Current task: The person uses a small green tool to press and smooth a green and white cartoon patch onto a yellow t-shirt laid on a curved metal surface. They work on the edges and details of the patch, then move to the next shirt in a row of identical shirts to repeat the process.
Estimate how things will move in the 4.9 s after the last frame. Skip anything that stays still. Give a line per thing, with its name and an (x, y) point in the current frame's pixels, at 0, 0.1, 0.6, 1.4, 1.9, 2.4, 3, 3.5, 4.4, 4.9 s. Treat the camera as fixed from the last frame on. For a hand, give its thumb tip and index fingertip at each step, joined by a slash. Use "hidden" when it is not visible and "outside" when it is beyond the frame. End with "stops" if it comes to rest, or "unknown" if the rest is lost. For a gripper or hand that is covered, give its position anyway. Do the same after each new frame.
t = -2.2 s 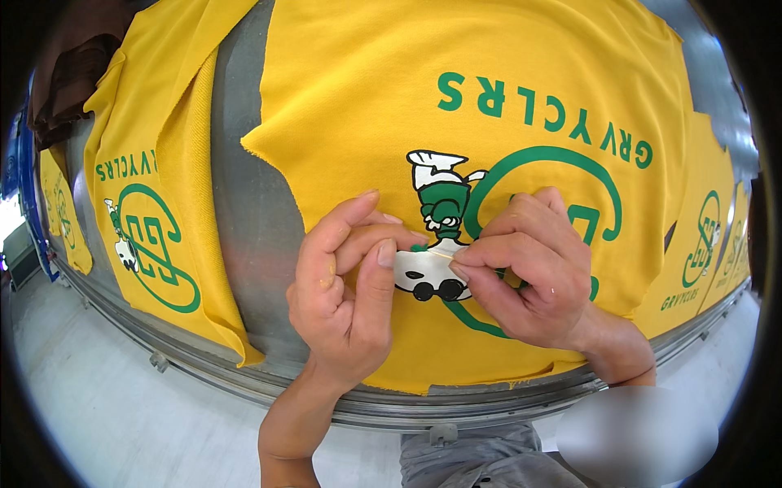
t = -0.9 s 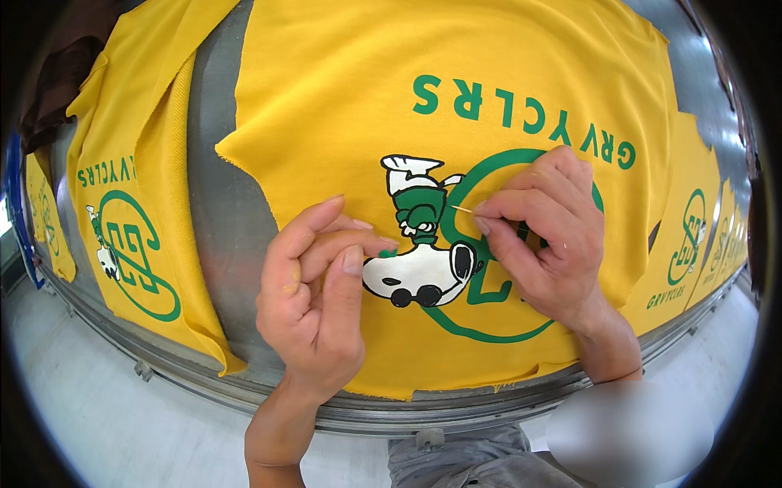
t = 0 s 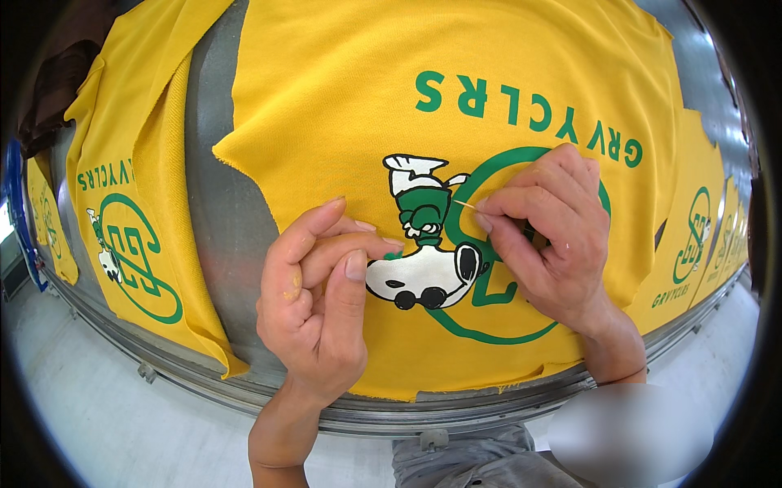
thin wooden toothpick: (468, 205) (468, 205) (467, 206) (465, 214) (467, 211) (466, 227) stops
right hand: (496, 217)/(500, 216) (496, 216)/(500, 214) (497, 217)/(501, 216) (493, 225)/(499, 222) (498, 224)/(502, 221) (506, 236)/(505, 230) (501, 230)/(499, 224) unknown

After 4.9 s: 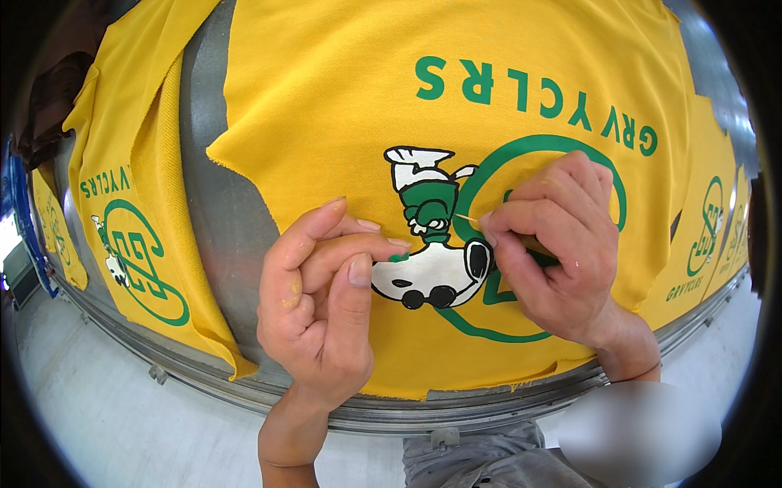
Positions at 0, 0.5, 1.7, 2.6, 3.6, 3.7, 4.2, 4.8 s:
thin wooden toothpick: (470, 218) (475, 203) (452, 266) hidden (510, 238) (512, 238) (503, 234) (501, 232)
right hand: (516, 231)/(508, 226) (514, 217)/(513, 214) (484, 268)/(482, 267) unknown

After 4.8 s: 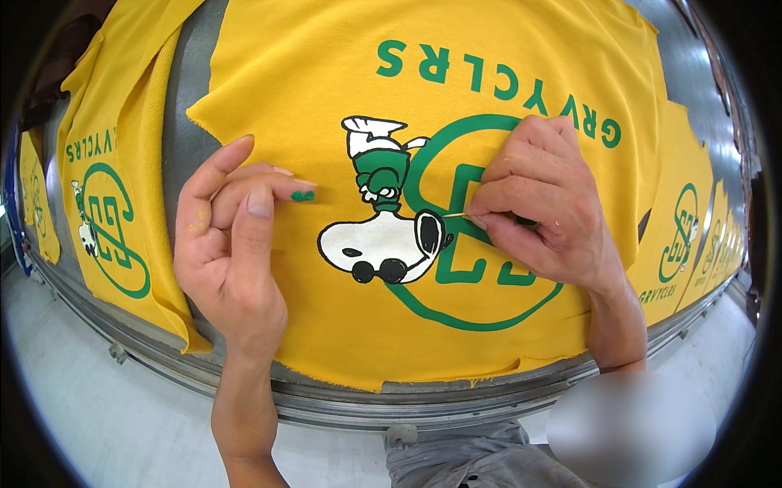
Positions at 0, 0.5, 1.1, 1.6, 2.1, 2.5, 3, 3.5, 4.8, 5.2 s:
thin wooden toothpick: (457, 215) (457, 220) (459, 222) (458, 223) (459, 222) (459, 224) (488, 216) (457, 268) (432, 267) (435, 267)
left hand: (254, 192)/(276, 170) (253, 193)/(269, 168) (254, 192)/(252, 158) (254, 194)/(266, 169) (254, 192)/(268, 172) (252, 195)/(286, 190) (297, 239)/(275, 188) (294, 230)/(278, 184) (375, 253)/(363, 207) (376, 252)/(366, 208)
right hand: (494, 215)/(495, 213) (496, 218)/(494, 214) (502, 222)/(499, 216) (501, 222)/(497, 215) (502, 223)/(498, 215) (501, 225)/(496, 218) (510, 220)/(522, 218) (468, 273)/(484, 280) (458, 276)/(465, 276) (459, 275)/(464, 277)

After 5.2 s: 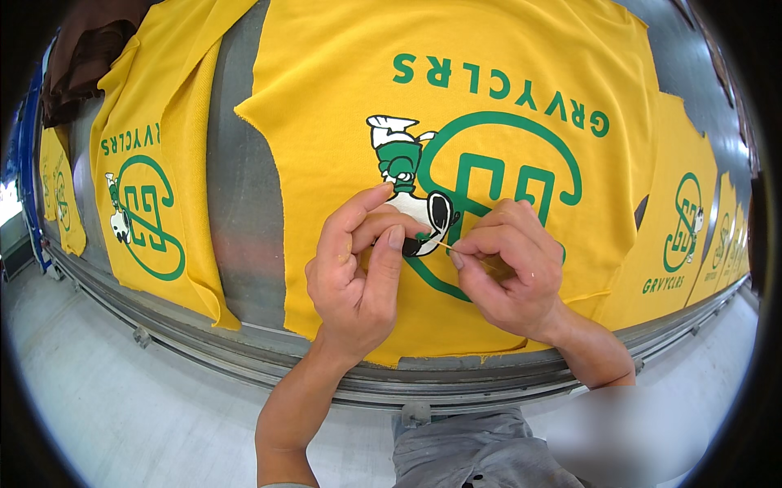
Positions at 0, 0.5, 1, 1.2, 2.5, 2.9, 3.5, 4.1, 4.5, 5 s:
thin wooden toothpick: (445, 245) (469, 214) (467, 209) (465, 209) (467, 213) (444, 233) (436, 236) (473, 221) (468, 212) (467, 213)
left hand: (394, 230)/(386, 192) (337, 213)/(325, 172) (338, 215)/(326, 172) (338, 215)/(326, 174) (365, 222)/(348, 177) (385, 226)/(374, 178) (392, 223)/(378, 183) (381, 223)/(368, 179) stops
right hand: (466, 253)/(469, 252) (499, 216)/(497, 215) (497, 211)/(497, 210) (496, 210)/(497, 210) (497, 214)/(498, 213) (466, 243)/(470, 242) (459, 242)/(463, 242) (490, 232)/(496, 230) (497, 219)/(501, 218) (495, 219)/(500, 219)

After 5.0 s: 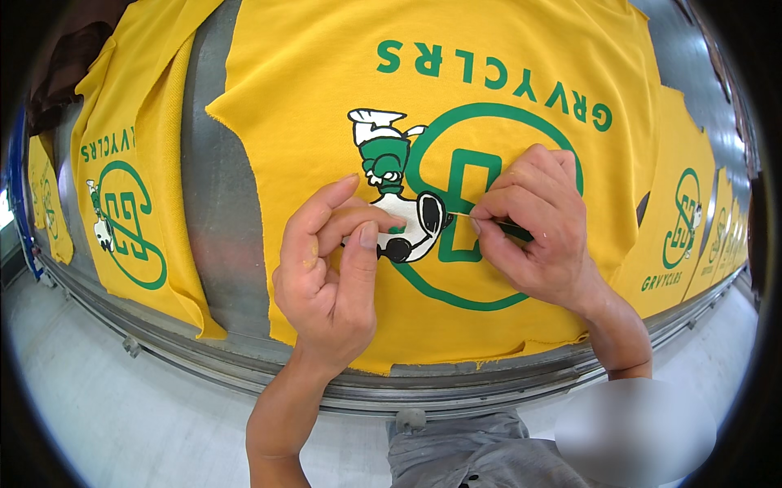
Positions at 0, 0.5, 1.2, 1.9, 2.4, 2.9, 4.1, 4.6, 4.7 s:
thin wooden toothpick: (461, 213) (460, 213) (460, 214) (459, 216) (460, 208) (460, 211) (439, 244) stops
right hand: (491, 219)/(497, 220) (492, 219)/(497, 218) (492, 219)/(498, 220) (492, 218)/(497, 222) (492, 214)/(497, 216) (492, 215)/(496, 217) (460, 256)/(466, 249) stops

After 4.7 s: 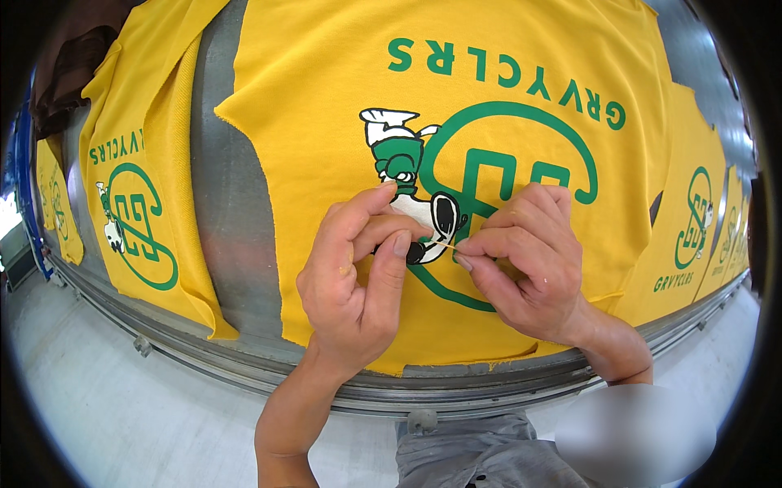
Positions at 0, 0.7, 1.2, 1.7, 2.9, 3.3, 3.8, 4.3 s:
thin wooden toothpick: (447, 245) (480, 229) stops
right hand: (470, 257)/(475, 250) (501, 238)/(506, 237) stops

